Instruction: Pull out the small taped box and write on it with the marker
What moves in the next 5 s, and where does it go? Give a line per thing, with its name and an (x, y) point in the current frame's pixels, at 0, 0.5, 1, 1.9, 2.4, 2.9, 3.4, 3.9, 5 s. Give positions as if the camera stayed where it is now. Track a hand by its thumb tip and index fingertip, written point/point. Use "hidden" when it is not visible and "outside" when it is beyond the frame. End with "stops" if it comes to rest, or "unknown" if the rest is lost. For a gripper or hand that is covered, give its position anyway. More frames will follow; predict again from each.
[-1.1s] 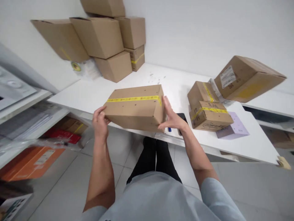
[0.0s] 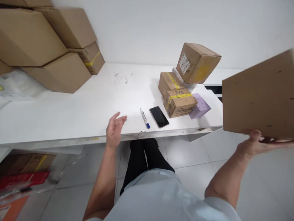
large cardboard box with yellow tape: (260, 98) (221, 105) (224, 99) (196, 83) (191, 83) (188, 86) stops
small printed cardboard box with yellow tape: (181, 103) (181, 103) (181, 103) (181, 103) (181, 103) (161, 103) (163, 102) (91, 105) (101, 113)
small lavender box: (200, 106) (200, 106) (200, 106) (200, 106) (200, 106) (177, 100) (177, 99) (147, 97) (119, 92)
black smartphone: (159, 117) (159, 116) (157, 116) (151, 119) (146, 120) (145, 122) (145, 122) (145, 122) (147, 119)
left hand: (122, 121)/(120, 113) (166, 125)/(162, 114) (162, 126)/(158, 114) (159, 133)/(158, 122) (148, 132)/(150, 129) (160, 115)/(154, 93) (161, 109)/(159, 93) (102, 113)/(79, 101) (114, 122)/(94, 112)
right hand: (254, 130)/outside (206, 121)/(238, 121) (209, 111)/(238, 113) (188, 96)/(207, 92) (182, 96)/(200, 89) (177, 111)/(184, 101) (176, 108)/(184, 101) (159, 107)/(167, 96) (146, 123)/(149, 111)

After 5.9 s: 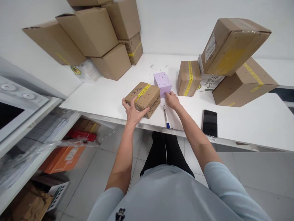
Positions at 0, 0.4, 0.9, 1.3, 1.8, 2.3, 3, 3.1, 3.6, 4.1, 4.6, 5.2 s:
small printed cardboard box with yellow tape: (143, 99) (145, 99) (168, 105) (168, 105) (168, 105) (168, 106) stops
white marker with blue cap: (166, 117) (165, 116) (193, 109) (194, 109) stops
left hand: (148, 110)/(136, 97) (148, 111)/(137, 97) (160, 117)/(158, 99) (156, 110)/(156, 102) (158, 106)/(158, 103) (151, 116)/(152, 105) (160, 111)/(160, 106) (161, 112)/(160, 106) (162, 120)/(152, 107) (163, 113)/(156, 103) (162, 113)/(159, 105) (162, 123)/(154, 113)
right hand: (166, 98)/(164, 93) (163, 117)/(164, 108) (192, 113)/(189, 109) (188, 108)/(186, 100) (181, 108)/(178, 104) (180, 121)/(189, 106) (179, 115)/(182, 107) (178, 116)/(182, 107) (178, 120)/(187, 106) (184, 113)/(188, 104) (183, 114)/(184, 106) (207, 121)/(220, 115)

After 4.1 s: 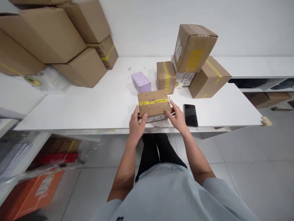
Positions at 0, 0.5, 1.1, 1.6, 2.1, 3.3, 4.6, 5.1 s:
white marker with blue cap: (171, 102) (171, 102) (171, 102) (171, 102) (175, 107) (172, 94) (167, 87) (172, 89)
left hand: (146, 114)/(138, 105) (146, 115)/(142, 107) (148, 124)/(139, 116) (148, 122)/(139, 114) (148, 124)/(141, 115) (156, 114)/(153, 107) stops
right hand: (166, 111)/(169, 102) (165, 112)/(165, 104) (188, 114)/(197, 108) (184, 117)/(194, 110) (174, 109)/(173, 103) (175, 91)/(174, 89) (163, 87)/(164, 91) (169, 85)/(169, 87)

